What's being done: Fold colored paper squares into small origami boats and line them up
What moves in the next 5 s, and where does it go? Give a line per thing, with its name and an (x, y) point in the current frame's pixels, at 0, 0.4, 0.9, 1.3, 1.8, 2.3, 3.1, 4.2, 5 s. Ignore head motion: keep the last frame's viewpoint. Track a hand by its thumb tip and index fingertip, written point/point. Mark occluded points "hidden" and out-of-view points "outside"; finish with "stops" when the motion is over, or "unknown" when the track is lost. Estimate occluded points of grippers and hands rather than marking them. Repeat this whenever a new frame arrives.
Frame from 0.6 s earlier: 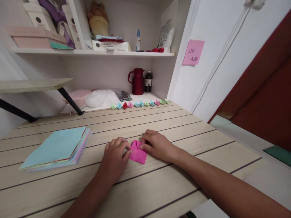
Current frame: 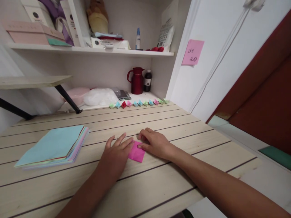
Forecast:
magenta origami paper: (137, 152) (137, 152) (134, 156) (131, 161) (130, 141) (129, 146) (129, 143) (130, 147) (131, 146)
left hand: (126, 151)/(137, 146) (126, 152)/(134, 145) (128, 152)/(132, 150) (127, 152)/(130, 148) (122, 142)/(120, 145) (123, 146)/(126, 140) (125, 143)/(124, 145) (123, 151)/(122, 154) (121, 155)/(125, 158)
right hand: (141, 145)/(140, 139) (142, 143)/(138, 137) (137, 153)/(141, 149) (134, 156)/(135, 154) (130, 146)/(132, 137) (134, 145)/(134, 145) (134, 142)/(133, 143) (132, 146)/(137, 146) (143, 137)/(140, 133)

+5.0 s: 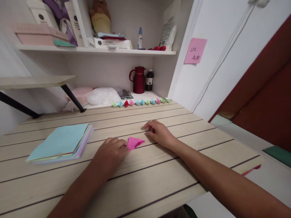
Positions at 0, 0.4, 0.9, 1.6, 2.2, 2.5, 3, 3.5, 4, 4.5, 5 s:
magenta origami paper: (134, 143) (134, 143) (132, 144) (131, 144) (132, 141) (136, 133) (134, 135) (136, 138) (133, 143) stops
left hand: (125, 151)/(129, 154) (128, 151)/(129, 157) (127, 152)/(129, 155) (128, 150)/(130, 146) (127, 141)/(129, 145) (122, 132)/(124, 130) (131, 137)/(130, 141) (132, 138)/(130, 152) (131, 140)/(129, 156) (129, 139)/(127, 154) (128, 137)/(126, 153)
right hand: (146, 134)/(143, 131) (142, 143)/(145, 147) (137, 141)/(133, 141) (134, 145)/(136, 143) (131, 149)/(137, 143) (135, 134)/(140, 140) (133, 135)/(138, 141) (137, 134)/(137, 141) (138, 141)/(131, 137) (137, 149)/(129, 136) (138, 145)/(130, 132)

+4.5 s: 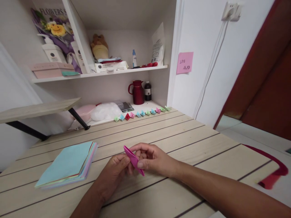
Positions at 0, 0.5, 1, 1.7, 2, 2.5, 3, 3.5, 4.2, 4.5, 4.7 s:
magenta origami paper: (133, 159) (133, 159) (140, 157) (138, 167) stops
left hand: (131, 157)/(130, 173) (130, 155)/(129, 172) (135, 157)/(134, 172) (134, 161)/(132, 161) (134, 166)/(134, 159) (134, 169)/(139, 168) (132, 173)/(140, 169) (136, 174)/(138, 168) (133, 163)/(134, 167) (132, 162)/(130, 167) (132, 161)/(130, 165)
right hand: (138, 167)/(130, 154) (139, 163)/(131, 150) (141, 158)/(134, 146) (142, 162)/(142, 161) (143, 162)/(142, 160) (148, 165)/(142, 161) (149, 167)/(144, 171) (146, 169)/(141, 165) (142, 161)/(142, 162) (139, 159)/(142, 161) (139, 158)/(144, 159)

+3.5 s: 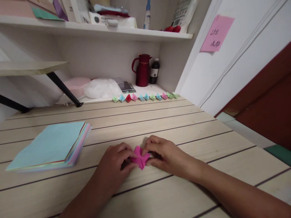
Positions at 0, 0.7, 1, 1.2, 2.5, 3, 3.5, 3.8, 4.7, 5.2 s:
magenta origami paper: (140, 157) (139, 155) (138, 156) (138, 156) (138, 154) (137, 158) (137, 161) (135, 165) (132, 169) (133, 165)
left hand: (136, 165)/(138, 159) (133, 152)/(133, 157) (131, 151)/(129, 156) (131, 150)/(129, 154) (127, 150)/(131, 148) (129, 154)/(134, 151) (129, 154)/(132, 151) (127, 153)/(131, 151) (125, 145)/(126, 152) (130, 155)/(128, 160)
right hand: (148, 162)/(143, 157) (144, 152)/(144, 153) (140, 149)/(144, 151) (141, 148)/(145, 150) (136, 149)/(137, 151) (140, 151)/(134, 142) (140, 155)/(139, 150) (139, 162)/(140, 158) (137, 162)/(137, 161) (137, 157)/(135, 155)

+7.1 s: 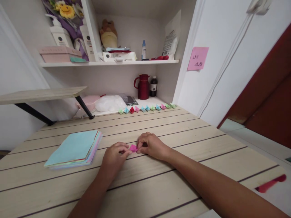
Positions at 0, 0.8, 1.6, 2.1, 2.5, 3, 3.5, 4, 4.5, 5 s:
magenta origami paper: (134, 148) (132, 151) (135, 150) (134, 150) (131, 154) (132, 150) (128, 144) (133, 135) (132, 138) (131, 143)
left hand: (130, 150)/(131, 155) (130, 150)/(126, 156) (130, 151)/(135, 149) (130, 151)/(135, 150) (129, 151)/(136, 149) (128, 151)/(133, 147) (129, 146)/(132, 147) (136, 145)/(132, 141) (132, 141)/(130, 147) (131, 143)/(130, 153)
right hand: (137, 152)/(139, 151) (133, 147)/(138, 148) (141, 145)/(138, 145) (141, 148)/(141, 145) (134, 153)/(132, 153) (132, 155)/(129, 151) (132, 145)/(131, 147) (136, 133)/(136, 137) (135, 136)/(137, 142) (135, 145)/(131, 140)

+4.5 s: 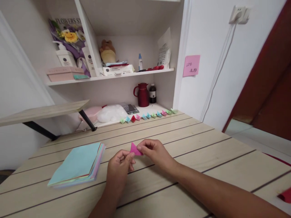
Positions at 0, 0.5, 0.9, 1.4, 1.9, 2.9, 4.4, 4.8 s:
magenta origami paper: (135, 150) (135, 155) (136, 154) (140, 158) (138, 154) (133, 155) (131, 152) (131, 154)
left hand: (135, 153)/(133, 159) (134, 155)/(134, 166) (135, 156)/(134, 167) (138, 157)/(140, 163) (134, 152)/(141, 153) (137, 155)/(140, 150) (131, 149)/(133, 159) (131, 150)/(137, 160)
right hand: (138, 147)/(140, 153) (138, 158)/(134, 152) (138, 158)/(135, 155) (140, 160)/(139, 158) (140, 154)/(135, 154) (136, 158)/(135, 156) (132, 155)/(132, 164) (133, 157)/(137, 166)

